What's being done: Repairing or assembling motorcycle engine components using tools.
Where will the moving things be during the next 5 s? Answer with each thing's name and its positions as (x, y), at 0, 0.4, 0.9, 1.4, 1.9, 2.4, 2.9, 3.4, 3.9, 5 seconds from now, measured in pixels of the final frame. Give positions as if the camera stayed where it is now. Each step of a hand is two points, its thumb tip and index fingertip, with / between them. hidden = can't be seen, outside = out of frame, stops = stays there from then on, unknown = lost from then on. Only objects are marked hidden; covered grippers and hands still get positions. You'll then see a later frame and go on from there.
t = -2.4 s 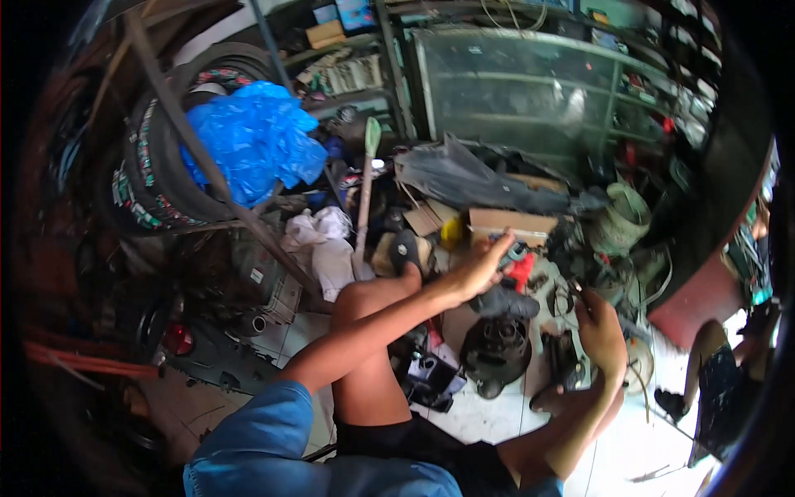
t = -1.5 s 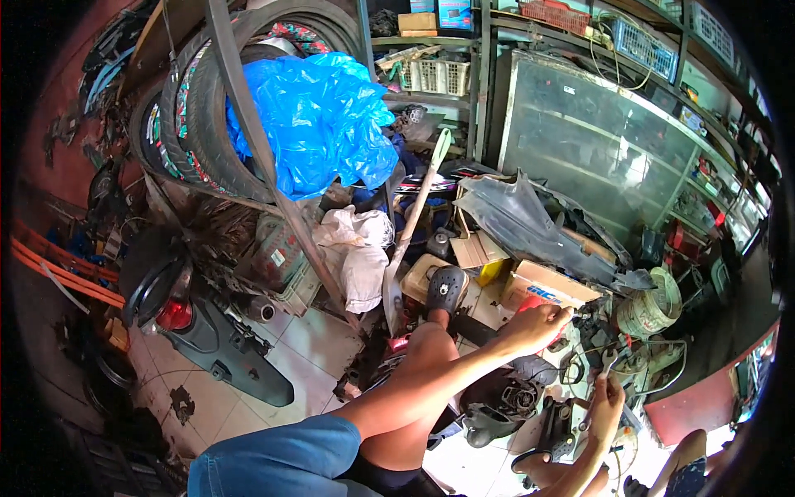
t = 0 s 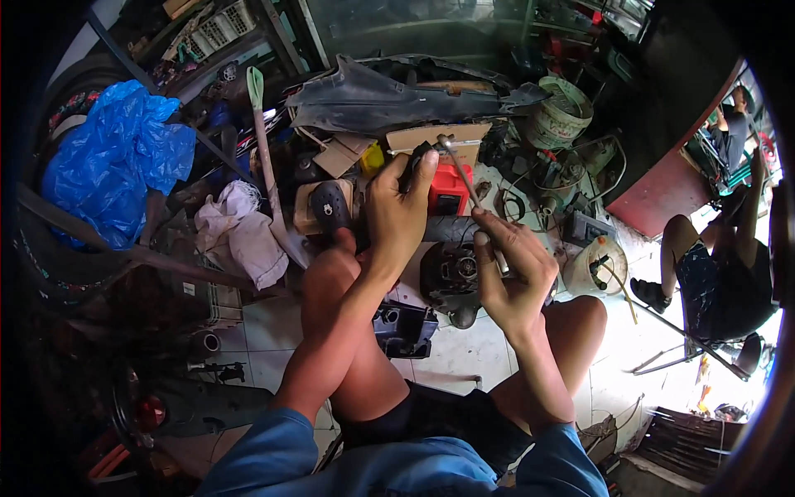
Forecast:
motorcycle side mirror with black stem: (417, 164) (416, 165) (422, 169) (421, 167) (421, 166) (424, 169) (423, 169) (412, 167) (404, 169) (455, 242)
long silver wrench: (472, 194) (472, 197) (472, 200) (489, 191) (488, 188) (481, 191) (481, 192) (472, 192) (457, 203) (512, 209)
left hand: (436, 158)/(431, 162) (435, 156)/(434, 168) (434, 157)/(440, 183) (433, 162)/(443, 181) (431, 156)/(434, 187) (436, 162)/(446, 174) (438, 162)/(445, 173) (434, 159)/(426, 164) (431, 165)/(413, 171) (489, 254)/(475, 234)
right hand: (487, 244)/(484, 214) (488, 241)/(491, 214) (484, 237)/(484, 211) (499, 232)/(502, 208) (499, 232)/(502, 211) (498, 232)/(500, 209) (497, 234)/(498, 210) (491, 229)/(492, 207) (460, 256)/(461, 230) (583, 196)/(547, 158)

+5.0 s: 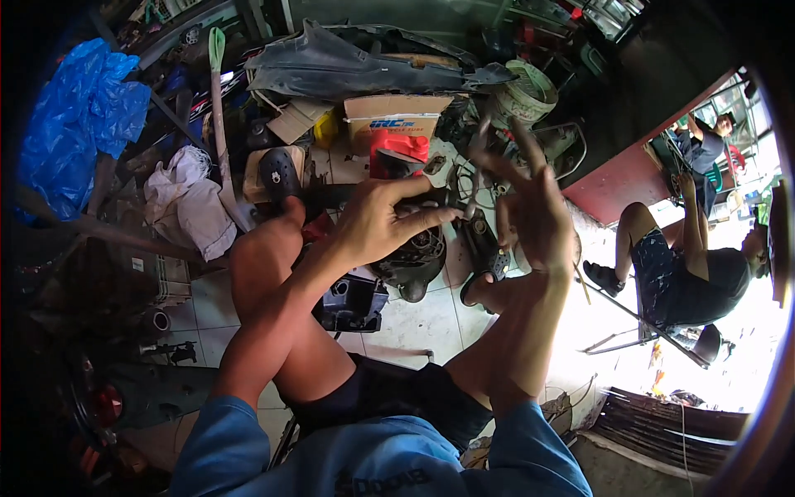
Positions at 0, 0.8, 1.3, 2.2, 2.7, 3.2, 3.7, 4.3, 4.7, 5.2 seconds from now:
motorcycle side mirror with black stem: (416, 205) (382, 146) (372, 145) (401, 194) (389, 165) (392, 171) (402, 193) (387, 166) (387, 170) (395, 198)
long silver wrench: (478, 174) (415, 170) (409, 205) (453, 168) (413, 221) (444, 215) (451, 183) (414, 231) (443, 212) (478, 177)
left hand: (453, 218)/(437, 198) (408, 149)/(391, 149) (400, 147)/(377, 149) (430, 208)/(413, 186) (416, 181)/(392, 165) (414, 183)/(387, 176) (429, 214)/(415, 191) (418, 181)/(388, 156) (414, 181)/(393, 169) (423, 209)/(406, 188)
right hand: (555, 165)/(517, 127) (438, 211)/(435, 173) (425, 284)/(399, 248) (484, 212)/(476, 152) (431, 271)/(405, 230) (465, 298)/(423, 222) (472, 226)/(462, 164) (440, 287)/(405, 240) (462, 299)/(416, 223) (482, 258)/(462, 174)

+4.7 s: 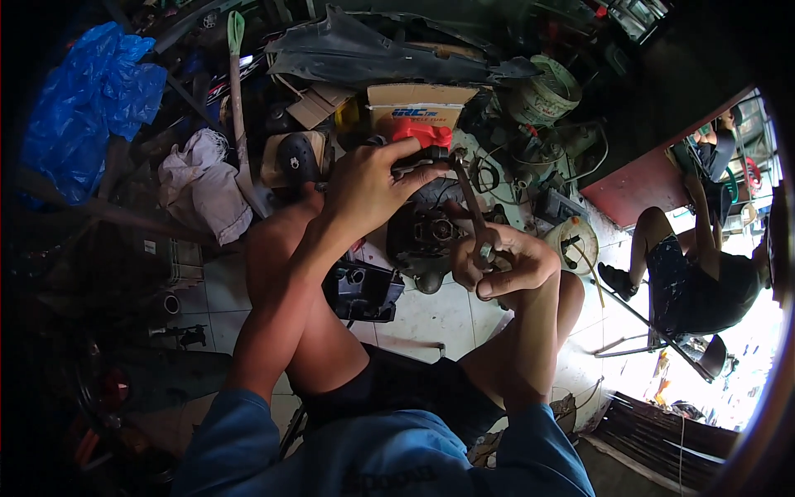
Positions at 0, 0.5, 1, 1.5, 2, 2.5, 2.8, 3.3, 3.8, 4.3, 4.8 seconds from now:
motorcycle side mirror with black stem: (414, 159) (421, 189) (421, 174) (413, 169) (425, 182) (418, 163) (417, 151) (403, 143) (419, 167) (427, 185) (409, 157)
long silver wrench: (472, 206) (509, 172) (426, 238) (487, 195) (431, 213) (441, 230) (426, 203) (432, 197) (502, 169) (461, 191) (459, 199)
left hand: (442, 172)/(419, 158) (450, 201)/(432, 179) (445, 191)/(420, 171) (440, 179)/(414, 161) (450, 194)/(435, 173) (438, 175)/(411, 159) (442, 161)/(426, 145) (429, 147)/(405, 149) (444, 175)/(420, 158) (447, 199)/(429, 182) (433, 168)/(413, 149)
right hand: (487, 296)/(444, 216) (509, 255)/(492, 168) (455, 267)/(429, 243) (495, 285)/(459, 195) (474, 233)/(457, 197) (467, 240)/(446, 235) (431, 206)/(416, 206) (434, 225)/(423, 215) (523, 275)/(486, 179) (482, 228)/(459, 193) (492, 281)/(450, 224)

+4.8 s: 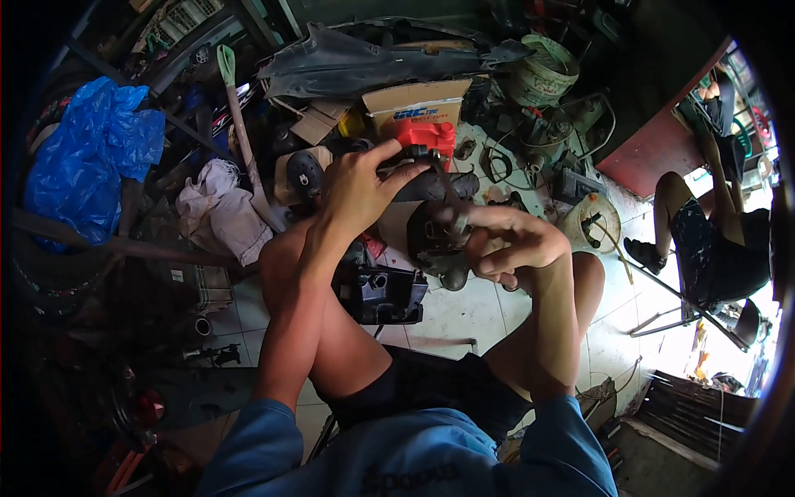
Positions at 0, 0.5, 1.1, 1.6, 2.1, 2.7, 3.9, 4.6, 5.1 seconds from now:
motorcycle side mirror with black stem: (400, 159) (425, 179) (412, 168) (426, 185) (421, 176) (420, 167) (426, 173) (409, 154) (428, 177)
long silver wrench: (448, 193) (453, 196) (475, 173) (429, 234) (498, 149) (438, 230) (436, 201) (434, 213) (457, 181)
left hand: (424, 166)/(404, 151) (449, 191)/(427, 175) (433, 174)/(413, 159) (449, 197)/(428, 183) (437, 185)/(421, 171) (440, 181)/(417, 166) (447, 182)/(422, 174) (428, 161)/(408, 152) (443, 163)/(437, 161)
right hand: (493, 271)/(443, 219) (476, 217)/(459, 175) (498, 277)/(450, 188) (465, 246)/(440, 228) (523, 252)/(482, 150) (466, 269)/(432, 244) (457, 244)/(443, 196) (463, 262)/(428, 237) (452, 197)/(456, 194)

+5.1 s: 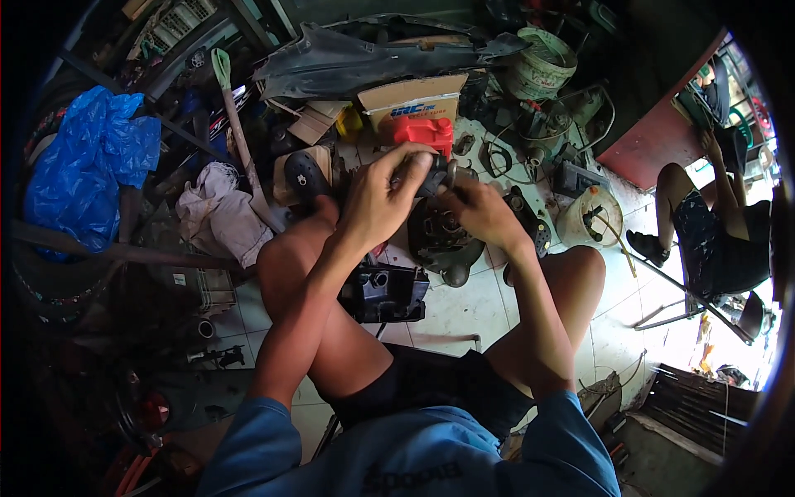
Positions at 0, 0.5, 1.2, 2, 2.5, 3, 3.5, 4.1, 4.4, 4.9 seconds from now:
motorcycle side mirror with black stem: (420, 174) (409, 168) (430, 159) (458, 201) (440, 157) (364, 231) (363, 234) (423, 229) (422, 222) (417, 213)
long silver wrench: (452, 176) (507, 175) (512, 137) (526, 131) (526, 136) (511, 135) (520, 147) (479, 161) (470, 165) (460, 157)
short combination wrench: hidden hidden hidden hidden (404, 180) (418, 201) (420, 228) hidden hidden hidden
left hand: (434, 160)/(429, 157) (428, 154)/(429, 161) (458, 153)/(448, 145) (458, 159)/(458, 160) (350, 108)/(368, 126) (384, 110)/(378, 125) (416, 121)/(406, 142) (410, 124)/(407, 147) (381, 109)/(391, 140) (345, 125)/(360, 153)
right hand: (447, 194)/(451, 190) (495, 159)/(496, 151) (483, 151)/(479, 150) (494, 147)/(488, 152) (522, 144)/(500, 164) (503, 150)/(481, 163) (497, 158)/(482, 167) (442, 192)/(441, 175) (438, 222)/(435, 174) (435, 194)/(453, 174)

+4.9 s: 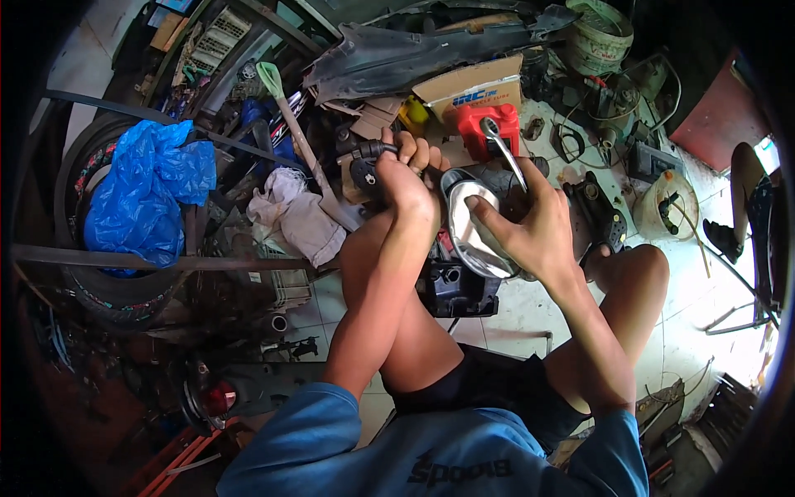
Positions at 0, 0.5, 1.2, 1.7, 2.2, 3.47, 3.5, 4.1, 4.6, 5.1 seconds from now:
motorcycle side mirror with black stem: (470, 221) (457, 198) (449, 206) (523, 191) (562, 190) (561, 210) (562, 210) (560, 213) (572, 211) (572, 211)
long silver wrench: (509, 159) (477, 176) (493, 179) (560, 160) (596, 160) (584, 194) (586, 195) (566, 210) (571, 179) (562, 148)
short combination wrench: hidden hidden hidden (449, 182) (457, 193) (447, 177) (449, 177) (452, 180) (456, 176) (481, 179)
left hand: (389, 132)/(407, 160) (343, 140)/(380, 167) (382, 128)/(392, 148) (448, 138)/(463, 133) (447, 163)/(457, 161) (436, 145)/(447, 144) (438, 145)/(449, 144) (443, 146)/(456, 145) (446, 149)/(457, 144) (483, 156)/(501, 152)
right hand: (484, 204)/(505, 178) (471, 228)/(501, 175) (496, 201)/(496, 213) (557, 198)/(559, 188) (588, 183)/(595, 193) (578, 210)/(591, 213) (576, 212)/(590, 215) (560, 225)/(570, 222) (572, 187)/(581, 193) (578, 164)/(573, 161)

